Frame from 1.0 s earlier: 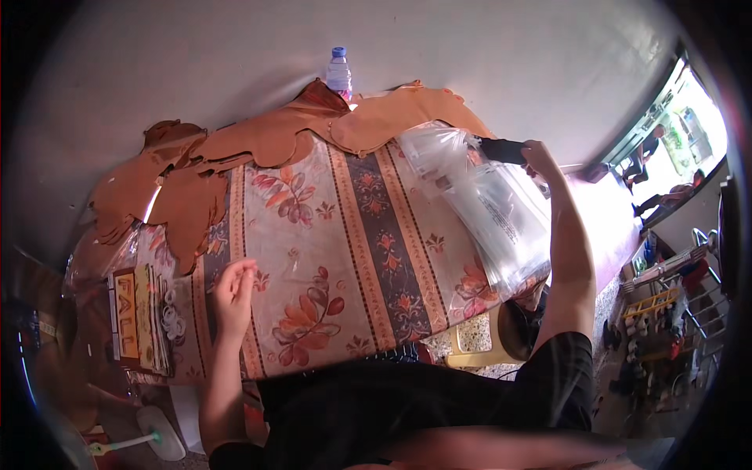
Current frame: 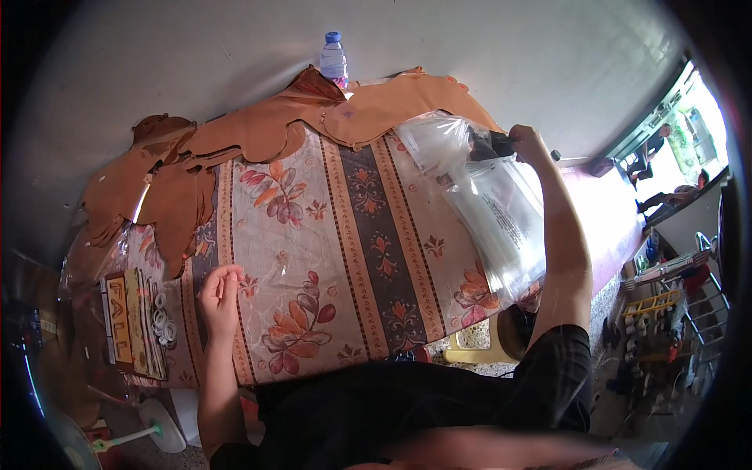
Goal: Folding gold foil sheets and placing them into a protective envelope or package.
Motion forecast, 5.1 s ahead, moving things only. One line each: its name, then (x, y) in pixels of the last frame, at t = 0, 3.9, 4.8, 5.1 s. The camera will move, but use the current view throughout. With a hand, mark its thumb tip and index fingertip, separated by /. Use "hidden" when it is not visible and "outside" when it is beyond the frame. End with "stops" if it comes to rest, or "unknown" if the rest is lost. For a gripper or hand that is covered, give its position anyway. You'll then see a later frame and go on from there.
right hand: (513, 144)/(509, 139) (630, 271)/(626, 242) (194, 248)/(190, 218) (183, 259)/(182, 234)

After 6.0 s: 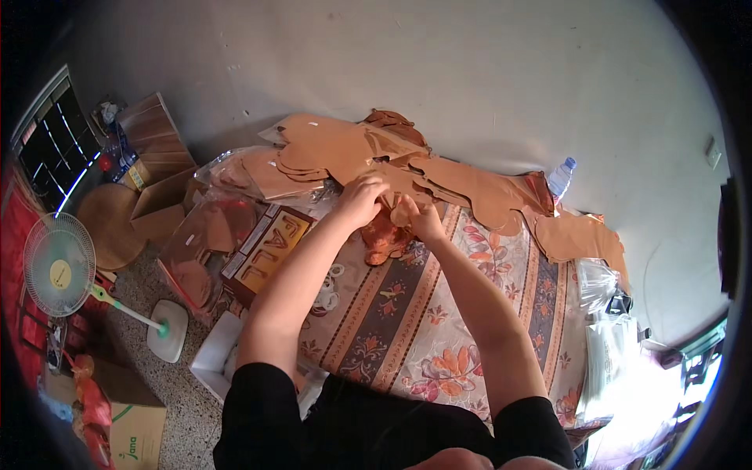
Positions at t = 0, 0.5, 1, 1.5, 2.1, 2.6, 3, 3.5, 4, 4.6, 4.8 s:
gold foil letter A balloon: (350, 162) (344, 125) (449, 240) (477, 277) (459, 306) (456, 303) (448, 305) (448, 307) (446, 310) (390, 338) (390, 338)
left hand: (376, 201)/(381, 189) (322, 103)/(329, 97) (473, 298)/(477, 297) (447, 336)/(441, 304) (424, 308)/(433, 280) stops
right hand: (396, 200)/(396, 202) (382, 226)/(401, 195) (510, 225)/(486, 212) (519, 312)/(524, 265) (487, 320)/(502, 290) (487, 287)/(505, 263) (463, 198)/(468, 186) (465, 196)/(468, 189) (468, 196)/(473, 197) (479, 198)/(480, 196) (490, 194)/(491, 189)

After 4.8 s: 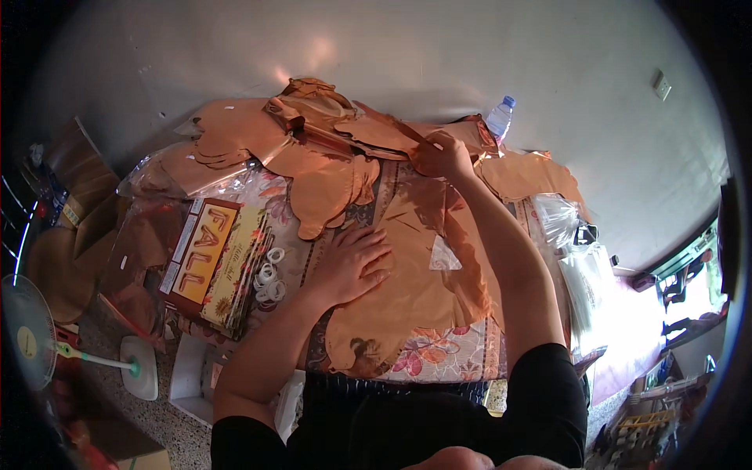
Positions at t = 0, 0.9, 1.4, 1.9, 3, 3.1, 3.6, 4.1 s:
gold foil letter F balloon: (414, 137) (432, 285) (425, 282) (422, 280) (425, 260) (425, 261) stops
left hand: (384, 275)/(386, 247) (377, 271)/(379, 244) (377, 268)/(378, 241) (378, 272)/(380, 244) (387, 269)/(390, 237) (386, 265)/(390, 232) (367, 251)/(369, 232) (406, 252)/(409, 230)
right hand: (424, 145)/(425, 140) (433, 299)/(435, 259) (430, 300)/(431, 258) (430, 304)/(430, 261) (412, 318)/(407, 265) (410, 319)/(404, 267) unknown

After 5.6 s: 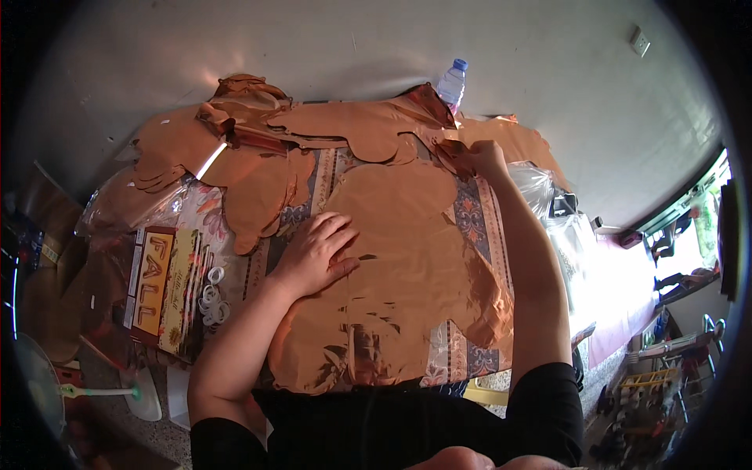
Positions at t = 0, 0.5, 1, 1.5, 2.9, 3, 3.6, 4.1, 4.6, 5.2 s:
gold foil letter L balloon: (505, 143) (503, 144) (502, 143) (503, 141) (498, 141) (498, 141) (528, 129) (581, 87) (443, 149) (392, 274)
left hand: (358, 262)/(354, 230) (359, 262)/(356, 229) (359, 262)/(355, 230) (358, 262)/(357, 229) (357, 264)/(353, 231) (358, 263)/(352, 231) (358, 264)/(357, 230) (355, 261)/(356, 228) (359, 257)/(358, 226) (350, 246)/(351, 235)
right hand: (460, 154)/(465, 159) (460, 145)/(465, 143) (447, 163)/(455, 161) (450, 153)/(459, 152) (449, 147)/(458, 145) (453, 153)/(462, 152) (539, 104)/(536, 104) (603, 50)/(603, 48) (495, 183)/(484, 176) (439, 368)/(419, 336)

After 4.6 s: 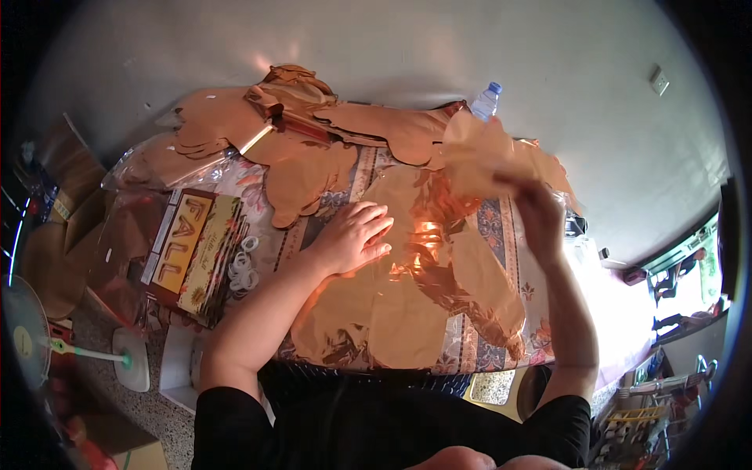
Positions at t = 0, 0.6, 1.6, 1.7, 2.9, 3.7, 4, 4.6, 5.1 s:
gold foil letter A balloon: (338, 305) (338, 305) (338, 305) (338, 305) (338, 305) (338, 305) (338, 305) (338, 305) (352, 298)
gold foil letter L balloon: (479, 159) (423, 262) (418, 266) (419, 265) (416, 264) (414, 264) (413, 264) (422, 262) (424, 263)
left hand: (388, 248)/(390, 220) (381, 238)/(383, 228) (372, 240)/(368, 221) (372, 252)/(369, 232) (367, 313)/(373, 277) (359, 308)/(368, 270) (363, 298)/(370, 268) (426, 228)/(430, 218) (427, 235)/(436, 216)
right hand: (520, 195)/(511, 188) (451, 359)/(437, 325) (399, 282)/(399, 229) (400, 282)/(400, 230) (385, 302)/(386, 249) unknown

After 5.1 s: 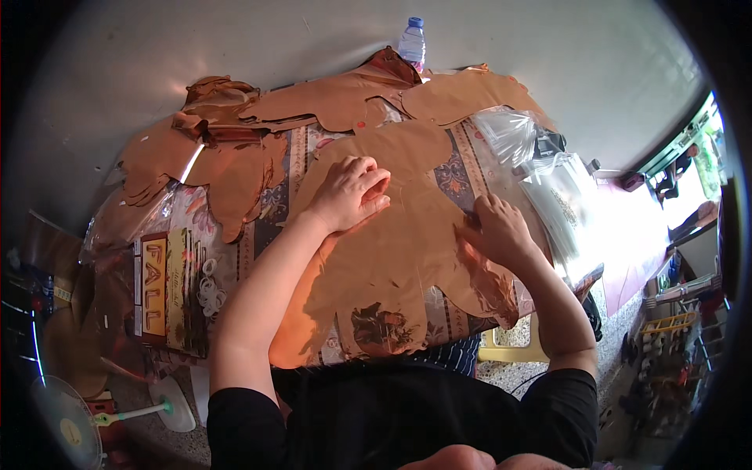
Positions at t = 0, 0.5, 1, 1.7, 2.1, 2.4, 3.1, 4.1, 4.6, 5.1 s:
gold foil letter A balloon: (323, 288) (321, 290) (305, 306) (308, 307) (308, 306) (310, 297) (311, 289) (304, 278) (301, 298) (303, 288)
gold foil letter L balloon: (388, 229) (383, 232) (376, 225) (369, 245) (370, 253) (369, 251) (368, 242) (366, 248) (363, 250) (360, 250)
left hand: (383, 199)/(386, 176) (379, 201)/(393, 175) (371, 193)/(383, 170) (367, 192)/(370, 187) (368, 192)/(369, 185) (366, 188)/(368, 182) (371, 162)/(380, 150) (295, 296)/(274, 272) (288, 310)/(269, 305) (305, 303)/(289, 278)
right hand: (462, 221)/(474, 210) (472, 224)/(465, 203) (376, 284)/(349, 272) (385, 281)/(374, 224) (377, 250)/(383, 195) (374, 254)/(382, 197) (371, 256)/(380, 199) (378, 258)/(372, 202) stops

